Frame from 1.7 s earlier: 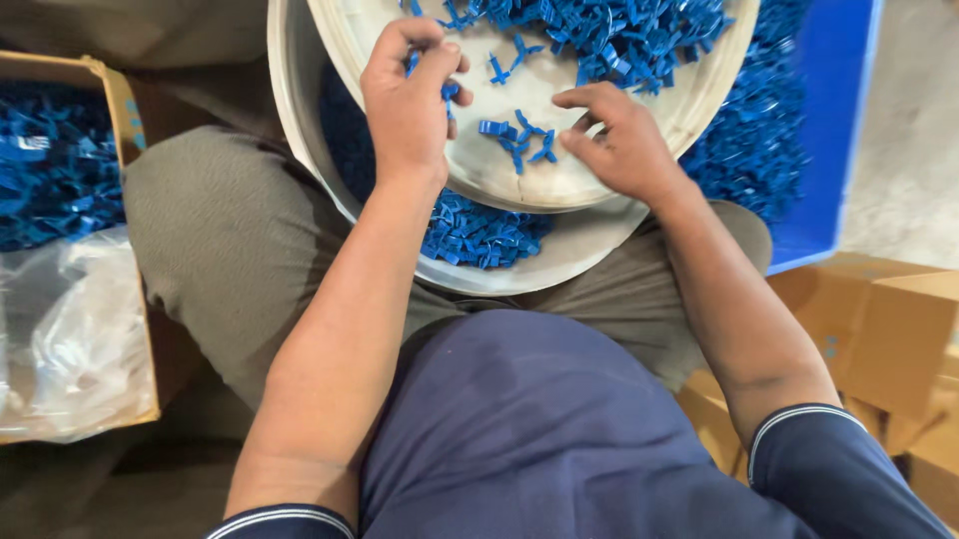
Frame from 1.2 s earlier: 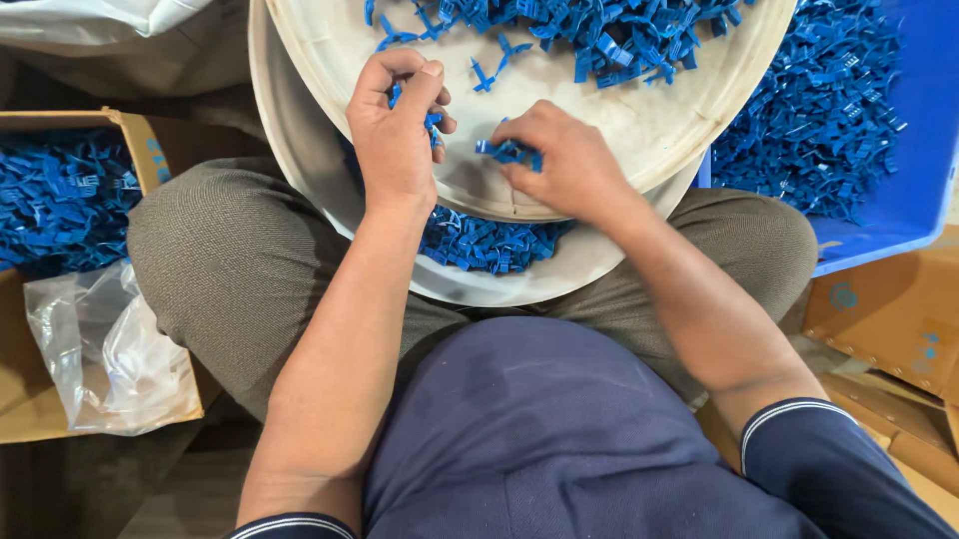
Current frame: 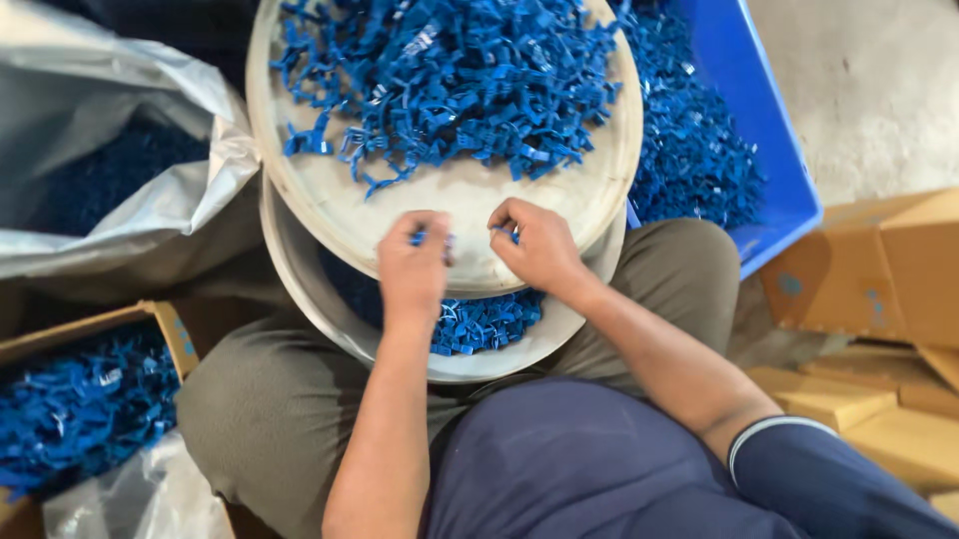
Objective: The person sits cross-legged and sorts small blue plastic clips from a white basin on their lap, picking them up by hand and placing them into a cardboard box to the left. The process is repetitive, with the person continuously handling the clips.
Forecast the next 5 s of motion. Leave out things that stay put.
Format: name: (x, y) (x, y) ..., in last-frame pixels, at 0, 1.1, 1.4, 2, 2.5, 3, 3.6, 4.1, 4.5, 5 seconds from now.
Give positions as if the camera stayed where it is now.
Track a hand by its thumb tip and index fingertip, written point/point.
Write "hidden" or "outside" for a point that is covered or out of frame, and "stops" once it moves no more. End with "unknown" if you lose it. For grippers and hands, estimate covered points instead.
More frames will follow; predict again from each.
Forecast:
handful of blue plastic clips: (429, 241) (434, 246) (458, 223) (433, 191) (436, 188) (446, 194) (445, 193) (465, 203) (490, 221) (509, 236)
left hand: (448, 218)/(450, 222) (448, 219)/(432, 223) (493, 213)/(482, 216) (452, 158)/(443, 166) (472, 168)/(466, 175) (470, 166)/(462, 176) (476, 170)/(467, 176) (502, 192)/(496, 192) (526, 215)/(517, 207) (536, 238)/(525, 234)
right hand: (493, 236)/(496, 227) (541, 187)/(539, 169) (560, 187)/(557, 170) (574, 190)/(574, 181) (549, 193)/(550, 188) (565, 204)/(558, 176) (547, 243)/(542, 219) (562, 225)/(557, 206) (550, 201)/(549, 185) (542, 223)/(542, 219)

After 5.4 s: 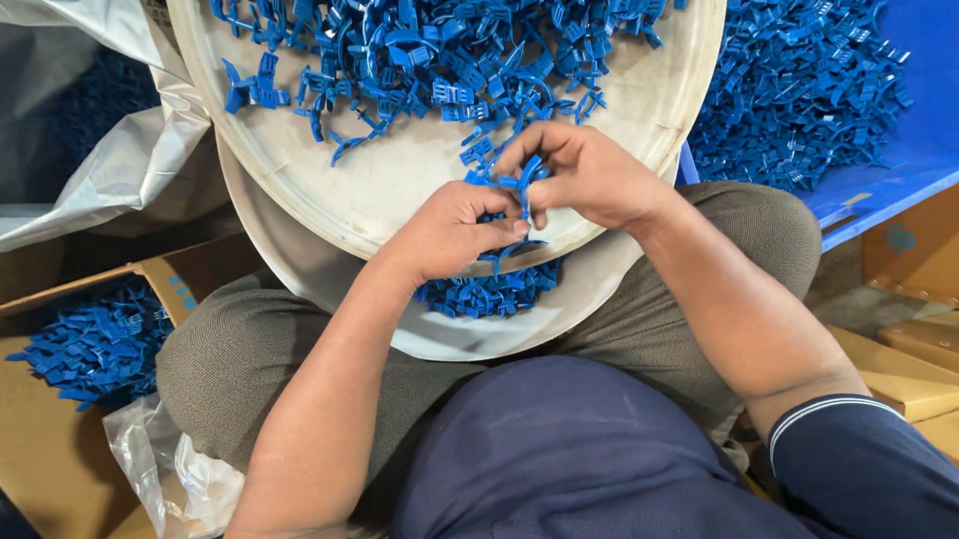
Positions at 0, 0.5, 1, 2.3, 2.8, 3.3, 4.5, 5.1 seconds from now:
handful of blue plastic clips: (489, 219) (450, 170) (473, 198) (415, 169) (426, 184) (382, 161) (449, 193) (352, 160)
left hand: (519, 228)/(519, 229) (470, 153)/(471, 169) (505, 185)/(488, 200) (442, 135)/(434, 137) (442, 134)/(438, 133) (386, 120)/(378, 121) (476, 160)/(478, 166) (329, 106)/(337, 111)
right hand: (532, 185)/(519, 163) (552, 196)/(560, 167) (508, 236)/(534, 228) (574, 164)/(576, 143) (530, 150)/(530, 124) (540, 190)/(542, 183) (547, 172)/(538, 158) (545, 198)/(536, 170)

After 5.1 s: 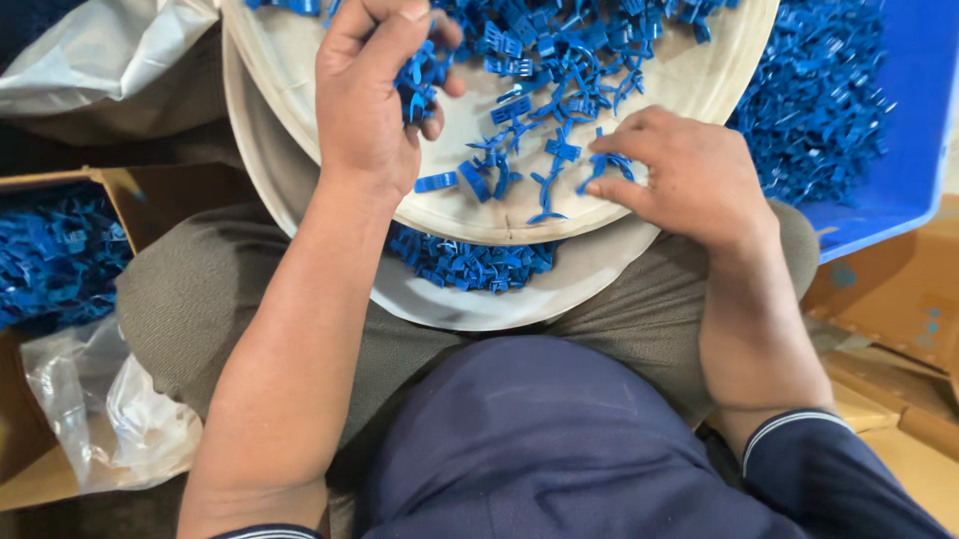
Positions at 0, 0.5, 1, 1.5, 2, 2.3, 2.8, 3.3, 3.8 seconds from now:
handful of blue plastic clips: (421, 82) (393, 76) (466, 141) (502, 180) (492, 174) (485, 164) (228, 34) hidden hidden
left hand: (414, 12)/(417, 23) (399, 27)/(395, 17) (508, 111)/(499, 121) (536, 149)/(532, 159) (515, 139)/(521, 150) (526, 154)/(518, 163) outside unknown
right hand: (594, 172)/(592, 141) (543, 155)/(538, 138) (584, 145)/(588, 121) (553, 172)/(558, 156) (543, 169)/(559, 113) (526, 176)/(543, 146) (594, 153)/(608, 133) (575, 186)/(587, 156) (556, 123)/(562, 111)

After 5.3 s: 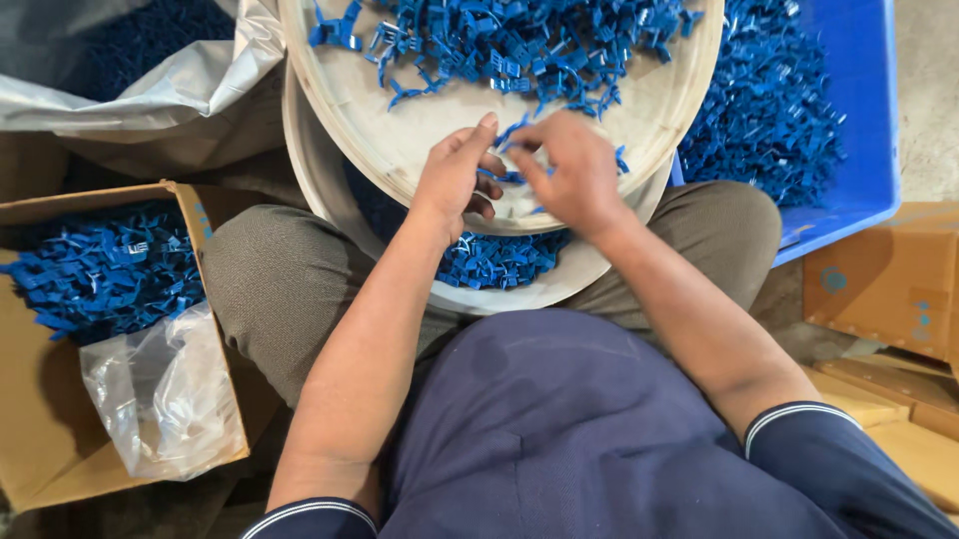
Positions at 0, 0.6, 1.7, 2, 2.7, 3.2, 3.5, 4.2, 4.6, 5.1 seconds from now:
handful of blue plastic clips: (482, 177) (520, 181) (485, 161) (488, 166) (502, 169) (483, 147) (333, 112) (436, 128) hidden hidden
left hand: (489, 129)/(494, 149) (540, 195)/(538, 187) (497, 128)/(489, 126) (505, 130)/(494, 133) (507, 116)/(515, 139) (461, 89)/(484, 108) (299, 68)/(307, 73) (482, 127)/(462, 97) (507, 165)/(502, 149) (500, 128)/(491, 134)
right hand: (513, 155)/(518, 143) (550, 189)/(545, 188) (604, 168)/(611, 146) (610, 160)/(609, 153) (586, 143)/(587, 131) (515, 136)/(508, 108) (427, 137)/(409, 96) (559, 106)/(561, 92) (524, 110)/(521, 105) (512, 108)/(515, 89)

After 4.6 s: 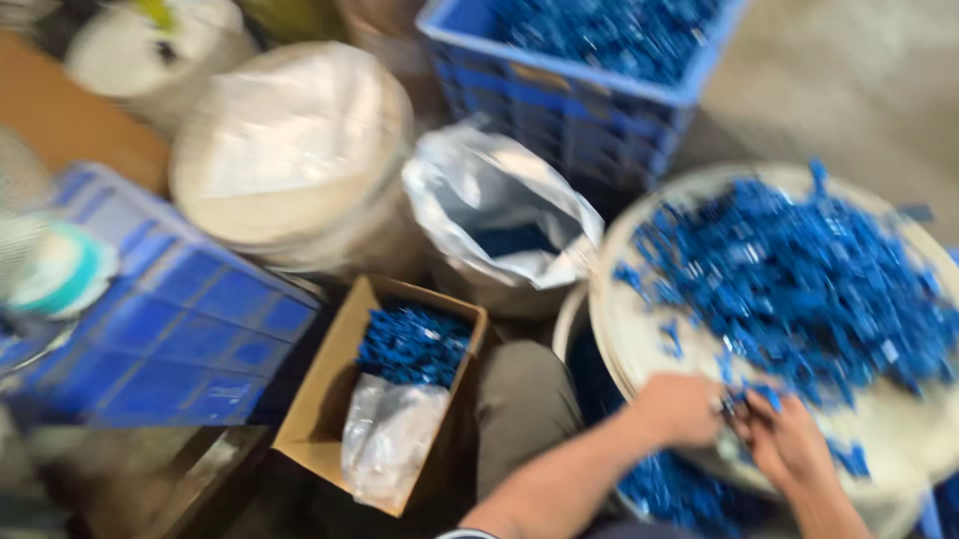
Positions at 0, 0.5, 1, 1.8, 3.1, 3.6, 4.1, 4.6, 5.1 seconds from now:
handful of blue plastic clips: hidden hidden hidden (634, 351) (671, 364) (713, 422) (671, 396) (713, 413) (734, 418)
left hand: (717, 420)/(716, 407) (719, 390)/(707, 391) (706, 382)/(698, 386) (643, 325)/(639, 319) (701, 374)/(693, 371) (735, 428)/(717, 426) (677, 368)/(674, 374) (747, 416)/(738, 407) (759, 424)/(755, 423)
right hand: (746, 386)/(744, 382) (734, 381)/(742, 368) (725, 416)/(740, 419) (671, 376)/(668, 359) (717, 410)/(738, 412) (729, 448)/(745, 459) (828, 434)/(857, 442) (829, 435)/(845, 444) (759, 453)/(765, 445)

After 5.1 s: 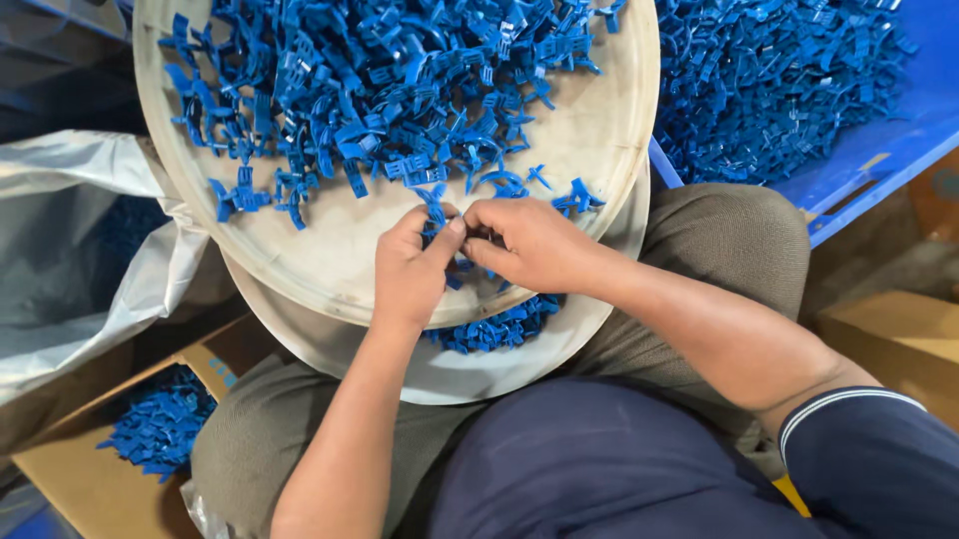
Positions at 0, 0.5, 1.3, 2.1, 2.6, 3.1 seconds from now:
handful of blue plastic clips: (437, 232) (444, 246) (387, 233) (406, 242) (392, 231) (380, 221)
left hand: (457, 219)/(458, 215) (458, 264)/(461, 265) (364, 191)/(388, 189) (406, 195)/(405, 192) unknown
right hand: (473, 252)/(475, 235) (461, 254)/(457, 222) (538, 174)/(538, 157) (482, 214)/(484, 162) (499, 262)/(474, 222) (492, 312)/(458, 291)

